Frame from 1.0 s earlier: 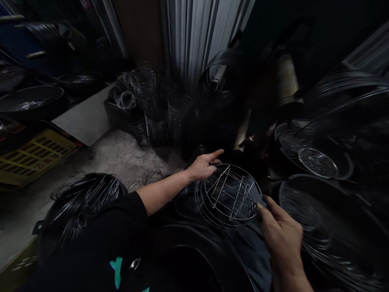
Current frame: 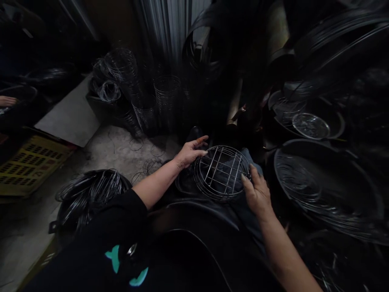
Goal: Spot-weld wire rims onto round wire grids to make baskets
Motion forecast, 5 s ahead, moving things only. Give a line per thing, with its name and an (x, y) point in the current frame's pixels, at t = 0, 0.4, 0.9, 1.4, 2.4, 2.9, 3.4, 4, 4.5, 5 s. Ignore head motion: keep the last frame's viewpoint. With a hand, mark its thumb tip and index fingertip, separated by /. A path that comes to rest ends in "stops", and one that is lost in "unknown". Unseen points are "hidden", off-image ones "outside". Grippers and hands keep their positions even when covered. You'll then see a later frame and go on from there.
round wire grid basket: (221, 174) (222, 176) (235, 176) (229, 176) (224, 177) (228, 146) (232, 142) (237, 125) (237, 123) (236, 113)
handful of short wire pieces: hidden hidden hidden (320, 265) (330, 233) (279, 168) hidden hidden hidden hidden
left hand: (207, 155)/(207, 139) (216, 163)/(219, 142) (226, 175)/(227, 147) (221, 177)/(220, 150) (213, 182)/(214, 152) (220, 159)/(216, 126) (227, 156)/(224, 125) (232, 139)/(226, 108) (232, 132)/(227, 104) (232, 124)/(227, 96)
right hand: (242, 178)/(248, 166) (261, 203)/(270, 187) (297, 241)/(298, 245) (317, 254)/(315, 255) (322, 227)/(324, 226) (276, 170)/(277, 165) (233, 153)/(228, 148) (240, 134)/(235, 131) (239, 126)/(233, 125) (254, 117)/(253, 108)

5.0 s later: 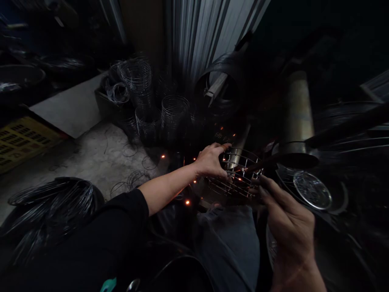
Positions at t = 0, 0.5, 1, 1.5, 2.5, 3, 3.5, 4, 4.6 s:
round wire grid basket: (238, 172) (234, 169) (217, 199) (226, 200) (235, 182) (235, 176) (233, 169) (218, 197) (232, 193)
left hand: (231, 181)/(232, 145) (217, 183)/(211, 154) (203, 211)/(210, 172) (214, 211)/(218, 173) (222, 193)/(221, 158) (225, 184)/(223, 150) (218, 184)/(208, 148) (203, 207)/(208, 170) (219, 201)/(221, 166)
right hand: (258, 190)/(258, 177) (230, 228)/(228, 207) (218, 230)/(210, 228) (230, 219)/(223, 205) (242, 194)/(235, 188) (243, 182)/(240, 175) (229, 210)/(234, 187) (217, 214)/(211, 212) (239, 211)/(229, 200)

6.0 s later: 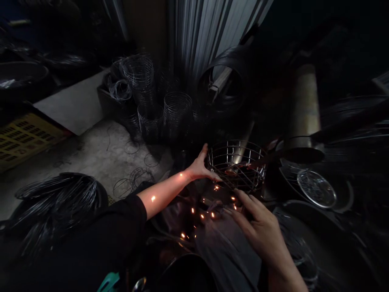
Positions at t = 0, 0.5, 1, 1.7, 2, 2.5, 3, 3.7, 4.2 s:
round wire grid basket: (237, 165) (221, 188) (230, 190) (238, 179) (237, 179) (238, 172) (238, 166) (220, 194) (231, 190)
left hand: (221, 180)/(210, 143) (205, 201)/(210, 162) (216, 203)/(219, 164) (223, 187)/(225, 151) (223, 189)/(224, 153) (228, 181)/(225, 145) (220, 181)/(211, 145) (207, 203)/(212, 166) (217, 201)/(220, 163)
right hand: (231, 207)/(233, 188) (221, 217)/(213, 210) (235, 209)/(227, 199) (247, 189)/(238, 183) (246, 189)/(238, 182) (254, 182)/(253, 171) (229, 210)/(233, 193) (223, 210)/(217, 203) (236, 208)/(230, 199)

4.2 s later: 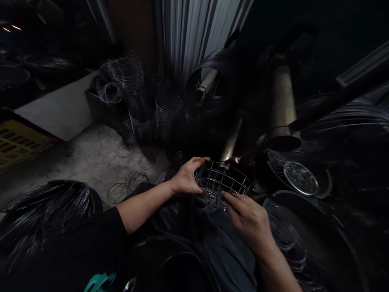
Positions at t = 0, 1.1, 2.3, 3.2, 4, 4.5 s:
round wire grid basket: (222, 184) (227, 173) (229, 159) (230, 167) (213, 189) (210, 200)
handful of short wire pieces: hidden hidden (249, 181) (235, 261) (246, 268) (250, 278)
left hand: (210, 196)/(212, 160) (212, 163)/(212, 153) (213, 150)/(212, 141) (210, 179)/(206, 154) (205, 188)/(203, 160) (203, 195)/(208, 170)
right hand: (228, 200)/(222, 193) (236, 183)/(228, 179) (248, 186)/(252, 173) (228, 269)/(229, 245) (249, 267)/(238, 247) (245, 265)/(235, 254)

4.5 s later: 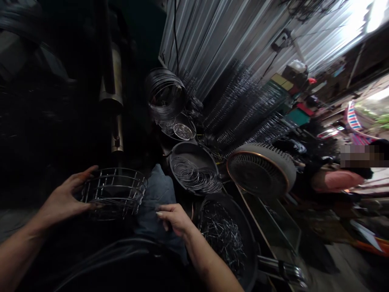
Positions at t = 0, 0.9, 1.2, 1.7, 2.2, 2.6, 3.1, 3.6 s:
round wire grid basket: (114, 193) (118, 196) (118, 197) (122, 198) (117, 186) (111, 171) (109, 159) (109, 157)
left hand: (101, 195)/(96, 168) (110, 204)/(107, 169) (110, 204)/(107, 170) (111, 207)/(106, 174) (114, 201)/(101, 163) (108, 189)/(91, 154) (107, 174)/(88, 142) (109, 168)/(89, 140)
right hand: (156, 213)/(153, 213) (158, 220)/(158, 215) (157, 220)/(157, 216) (158, 228)/(157, 222) (117, 195)/(114, 192) (120, 182)/(114, 181) (118, 167)/(110, 167) (113, 159)/(109, 160)

